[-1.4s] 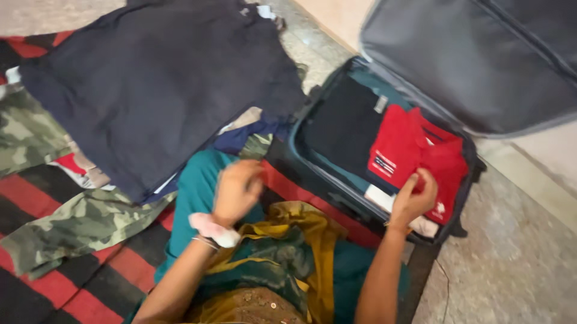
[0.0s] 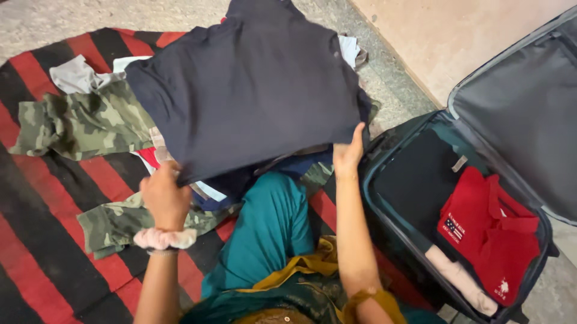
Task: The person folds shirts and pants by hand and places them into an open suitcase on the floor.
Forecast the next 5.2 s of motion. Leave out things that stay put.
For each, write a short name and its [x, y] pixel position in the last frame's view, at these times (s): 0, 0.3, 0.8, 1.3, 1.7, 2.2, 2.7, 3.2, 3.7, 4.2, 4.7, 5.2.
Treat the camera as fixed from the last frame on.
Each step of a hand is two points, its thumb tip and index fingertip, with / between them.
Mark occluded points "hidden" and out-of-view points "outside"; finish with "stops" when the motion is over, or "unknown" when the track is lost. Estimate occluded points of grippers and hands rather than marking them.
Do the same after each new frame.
charcoal grey T-shirt: [252, 95] [246, 132] [267, 109] [262, 87] [252, 94] [237, 94] [233, 91] [230, 51] [226, 87] [235, 88] [245, 75] [249, 79]
left hand: [181, 181]/[179, 164] [131, 206]/[118, 185] [120, 59]/[81, 28] [209, 152]/[204, 130] [157, 143]/[158, 138] [121, 161]/[128, 148] [130, 164]/[138, 161] [72, 51]/[86, 45] [91, 147]/[95, 137] [109, 164]/[96, 162] [132, 99]/[115, 98] [158, 128]/[146, 122]
right hand: [362, 125]/[351, 116] [386, 183]/[377, 161] [419, 28]/[420, 6] [302, 157]/[318, 141] [310, 169]/[320, 166] [329, 161]/[320, 165] [311, 187]/[314, 181] [365, 81]/[355, 78] [372, 158]/[369, 154] [350, 152]/[347, 151] [354, 92]/[362, 88] [343, 117]/[351, 114]

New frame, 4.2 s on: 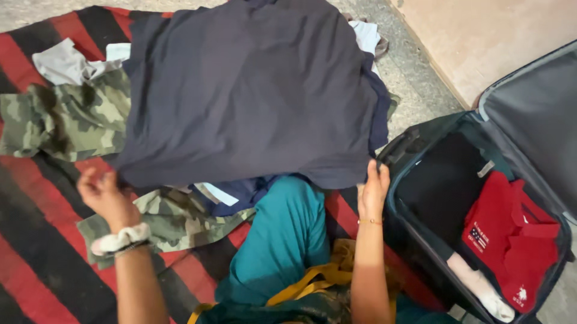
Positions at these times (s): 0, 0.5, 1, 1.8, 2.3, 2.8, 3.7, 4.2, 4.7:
charcoal grey T-shirt: [252, 95] [259, 75] [262, 77] [256, 74] [248, 80] [252, 103] [261, 98] [249, 89] [247, 95]
left hand: [112, 175]/[97, 173] [132, 98]/[113, 96] [162, 128]/[148, 121] [141, 108]/[138, 107] [113, 128]/[110, 129] [136, 175]/[131, 173] [117, 53]/[114, 44] [318, 104]/[307, 88] [313, 137]/[327, 124]
right hand: [373, 162]/[370, 161] [375, 92]/[384, 87] [360, 117]/[369, 114] [364, 126]/[367, 122] [366, 126]/[372, 135] [362, 151]/[365, 150] [369, 155]/[372, 150] [349, 142]/[347, 134] [374, 126]/[369, 123]

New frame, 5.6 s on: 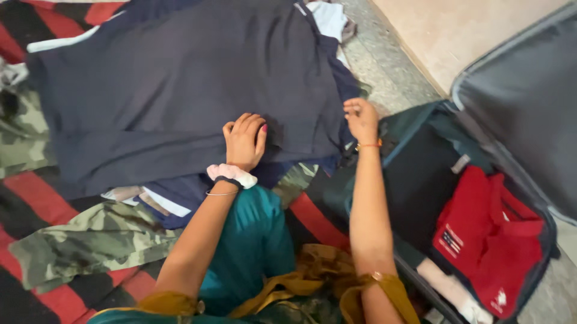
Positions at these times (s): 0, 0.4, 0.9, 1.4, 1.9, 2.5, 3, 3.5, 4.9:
charcoal grey T-shirt: [194, 95] [198, 90] [196, 76] [187, 94] [190, 98] [184, 114] [202, 105] [194, 99] [182, 115]
left hand: [263, 128]/[262, 120] [124, 49]/[122, 18] [131, 28]/[136, 18] [80, 63]/[74, 52] [27, 119]/[35, 106] [26, 131]/[33, 118] [78, 89]/[57, 75] [72, 82]/[39, 65] [202, 158]/[192, 140]
right hand: [348, 108]/[346, 105] [340, 104]/[338, 101] outside outside [303, 69]/[305, 56] [295, 107]/[291, 93] [312, 34]/[312, 25] [293, 20]/[298, 9] [235, 110]/[236, 102]

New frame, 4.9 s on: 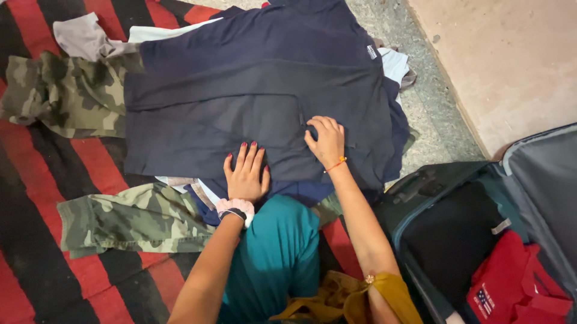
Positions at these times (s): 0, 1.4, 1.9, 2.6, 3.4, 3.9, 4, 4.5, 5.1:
charcoal grey T-shirt: [257, 121] [256, 117] [258, 125] [262, 130] [315, 128] [311, 127] [309, 126] [320, 124] [355, 119]
left hand: [265, 166]/[261, 147] [133, 63]/[130, 61] [133, 73]/[115, 66] [130, 69]/[111, 61] [257, 75]/[240, 65] [243, 80]/[242, 80] [235, 79]/[234, 77] [251, 60]/[241, 65] [327, 76]/[306, 64]
right hand: [306, 130]/[309, 122] [283, 118]/[282, 100] [229, 191]/[228, 183] [154, 207]/[141, 183] [276, 196]/[282, 182] [240, 181]/[250, 174] [238, 182]/[247, 177] [295, 175]/[301, 171] [357, 173]/[365, 161]

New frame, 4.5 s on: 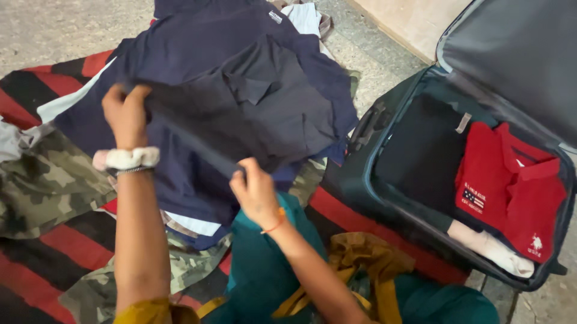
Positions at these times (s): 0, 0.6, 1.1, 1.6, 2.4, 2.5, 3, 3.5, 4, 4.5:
charcoal grey T-shirt: [239, 112] [271, 95] [267, 96] [313, 124] [394, 310] outside [545, 212] [517, 188] [509, 194] [467, 284]
left hand: [143, 87]/[138, 97] [228, 64]/[202, 63] [234, 70]/[223, 70] [402, 199]/[407, 173] [378, 313]/[385, 305] [394, 299]/[403, 292] [499, 162]/[522, 178] [491, 193]/[484, 172] [487, 199]/[475, 179] [524, 276]/[541, 223]
right hand: [236, 171]/[241, 164] [301, 137]/[301, 123] [298, 129]/[300, 117] [362, 168]/[352, 151] outside/[426, 309] outside/[447, 321] outside [571, 253]/outside [570, 259]/[576, 257] outside

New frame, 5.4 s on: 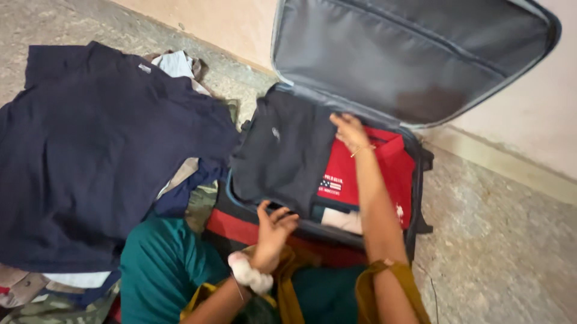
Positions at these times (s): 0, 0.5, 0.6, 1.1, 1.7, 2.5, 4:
charcoal grey T-shirt: [284, 151] [291, 148] [296, 149] [287, 156] stops
navy blue T-shirt: [95, 153] [95, 153] [95, 153] [95, 153] [57, 176] outside outside
left hand: [293, 220]/[270, 201] [275, 190]/[273, 178] [262, 156]/[261, 145] [264, 110]/[266, 95] [118, 243]/[96, 230] [70, 249]/[67, 243] outside
right hand: [331, 116]/[337, 117] [334, 114]/[349, 104] [335, 117]/[351, 108] [303, 203]/[305, 188] [253, 263]/[254, 259] [185, 185]/[175, 190] [117, 164]/[110, 141]

